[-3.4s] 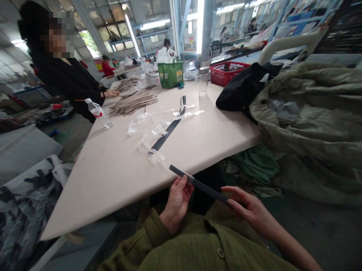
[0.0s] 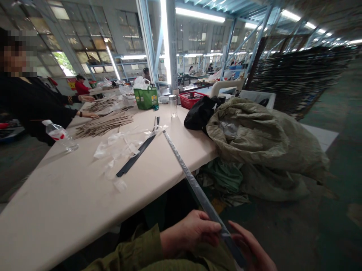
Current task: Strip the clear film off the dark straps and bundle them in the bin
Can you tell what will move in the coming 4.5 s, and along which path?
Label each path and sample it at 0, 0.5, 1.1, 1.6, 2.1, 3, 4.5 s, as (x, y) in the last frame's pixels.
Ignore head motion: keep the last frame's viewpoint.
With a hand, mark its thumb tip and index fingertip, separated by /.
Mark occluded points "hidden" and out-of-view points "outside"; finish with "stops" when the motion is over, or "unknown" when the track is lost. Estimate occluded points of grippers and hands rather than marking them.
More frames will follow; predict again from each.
dark strap: (203, 199) (197, 194) (180, 217) (163, 240) (139, 221) hidden hidden
clear film sleeve: (191, 179) (191, 183) (180, 217) (163, 240) (137, 224) hidden hidden
left hand: (222, 229)/(223, 231) (212, 223)/(216, 223) (171, 152)/(175, 149) (173, 185)/(178, 181) (152, 214)/(154, 220) unknown
right hand: (236, 243)/(230, 225) (224, 253)/(214, 239) (220, 223)/(214, 229) (172, 166)/(167, 167) (156, 161)/(152, 161) (153, 165)/(154, 164) (124, 182)/(125, 185)

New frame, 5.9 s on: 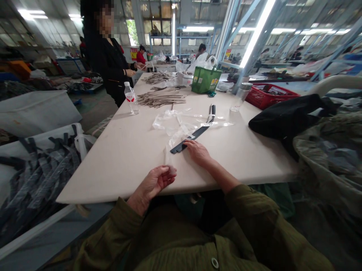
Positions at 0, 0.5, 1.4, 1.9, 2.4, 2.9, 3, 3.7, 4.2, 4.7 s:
dark strap: (199, 133) (198, 137) (223, 160) (248, 193) (257, 209) (260, 210) (260, 210) (258, 211) (258, 211) (269, 216)
clear film sleeve: (169, 154) (167, 153) (177, 158) (178, 158) (182, 161) (187, 163) (184, 162) (183, 164) (182, 165) (177, 163)
left hand: (168, 169)/(170, 168) (169, 167)/(166, 169) (195, 183)/(192, 184) (197, 184)/(193, 186) (203, 190)/(202, 191) (206, 192)/(201, 194) (207, 192)/(203, 193) (205, 192)/(202, 192) stops
right hand: (186, 147)/(181, 145) (188, 147)/(185, 148) (184, 171)/(190, 176) (218, 199)/(219, 210) (214, 217)/(214, 232) (215, 216)/(213, 230) (215, 216)/(213, 230) (208, 209)/(208, 224) (207, 208)/(207, 223) (224, 222)/(226, 237)

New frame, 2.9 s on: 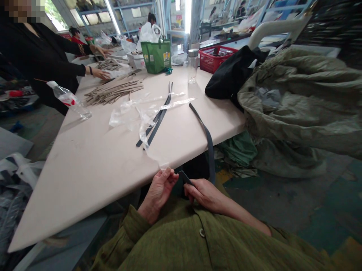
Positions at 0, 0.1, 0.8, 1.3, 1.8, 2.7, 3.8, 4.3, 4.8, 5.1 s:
dark strap: (212, 166) (211, 166) (210, 167) (209, 168) (217, 168) (192, 184) (199, 187) (186, 187) (187, 184) (188, 187)
clear film sleeve: (147, 151) (145, 151) (143, 153) (143, 154) (138, 154) (141, 151) (132, 153) (125, 159) (134, 157) (146, 159)
left hand: (171, 169)/(170, 172) (172, 169)/(172, 170) (170, 169)/(171, 171) (170, 170)/(172, 171) (170, 171)/(171, 170) (181, 177)/(183, 174) (192, 186)/(193, 184) (165, 175)/(168, 172) (170, 172)/(171, 169) (184, 182)/(186, 182)
right hand: (185, 185)/(187, 197) (185, 185)/(187, 197) (179, 182)/(183, 193) (178, 182)/(182, 194) (193, 187)/(198, 197) (194, 184)/(198, 193) (207, 187)/(209, 193) (190, 186)/(193, 193) (196, 187)/(204, 196) (195, 190)/(201, 198)

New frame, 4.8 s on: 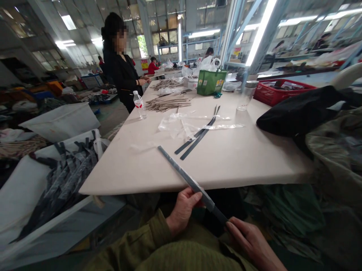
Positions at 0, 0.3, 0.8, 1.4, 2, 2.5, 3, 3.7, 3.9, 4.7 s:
dark strap: (218, 214) (218, 218) (210, 209) (201, 195) (196, 194) (187, 219) (198, 232) (176, 226) (145, 211) hidden
clear film sleeve: (173, 163) (182, 169) (182, 175) (182, 174) (188, 180) (187, 219) (198, 232) (179, 232) (147, 216) hidden
left hand: (202, 192)/(202, 189) (216, 210)/(216, 211) (216, 213)/(215, 214) (213, 205)/(214, 207) (192, 182)/(193, 175) (180, 154)/(184, 152) (213, 183)/(214, 184) (182, 218)/(180, 217) (135, 214)/(145, 210) (92, 155)/(91, 152)
right hand: (226, 223)/(233, 240) (224, 226)/(229, 241) (225, 226)/(225, 237) (226, 235)/(221, 217) (221, 228)/(211, 225) (223, 205)/(214, 210) (213, 169)/(203, 170) unknown

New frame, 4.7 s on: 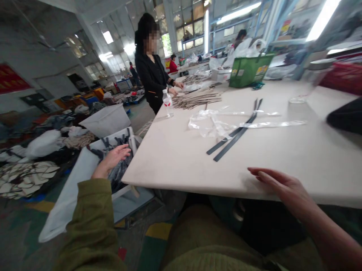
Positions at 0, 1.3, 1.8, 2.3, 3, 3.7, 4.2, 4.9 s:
dark strap: (240, 133) (240, 133) (240, 133) (240, 133) (240, 133) (240, 133) (240, 133) (239, 146)
dark strap: (234, 132) (234, 132) (234, 132) (234, 132) (234, 132) (234, 132) (234, 132) (233, 143)
clear film sleeve: (221, 134) (244, 159) (247, 158) (250, 132) (233, 142) (221, 148) (160, 140) (147, 149)
left hand: (130, 150)/(128, 147) (236, 162)/(235, 161) (237, 188)/(241, 181) (244, 209)/(245, 214) (225, 173)/(227, 169) (222, 200)/(220, 209) (129, 138)/(131, 140) (168, 153)/(170, 151)
right hand: (256, 174)/(249, 171) (255, 169)/(241, 173) (244, 155)/(237, 157) (241, 125)/(234, 130) (231, 135)/(219, 136) (217, 133)/(212, 136) (226, 146)/(215, 144) (212, 161)/(211, 161)

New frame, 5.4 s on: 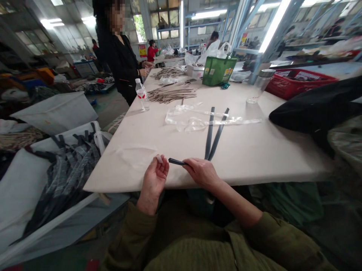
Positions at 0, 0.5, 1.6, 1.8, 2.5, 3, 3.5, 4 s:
dark strap: (213, 151) (211, 152) (212, 153) (215, 154) (213, 155) (212, 155) (213, 156) (258, 202)
clear film sleeve: (122, 154) (121, 152) (120, 152) (118, 153) (119, 156) (117, 158) (118, 161) (121, 164)
left hand: (156, 158)/(158, 157) (151, 159)/(155, 160) (154, 160)/(156, 160) (152, 160)/(154, 163) (152, 162)/(154, 163) (155, 162)/(156, 164) (161, 168)/(162, 168) (178, 177)/(179, 178)
right hand: (184, 166)/(183, 165) (194, 171)/(192, 169) (183, 165)/(183, 164) (186, 162)/(184, 158) (183, 165)/(183, 166) (181, 165)/(182, 167) (176, 168)/(177, 170) (218, 199)/(224, 204)

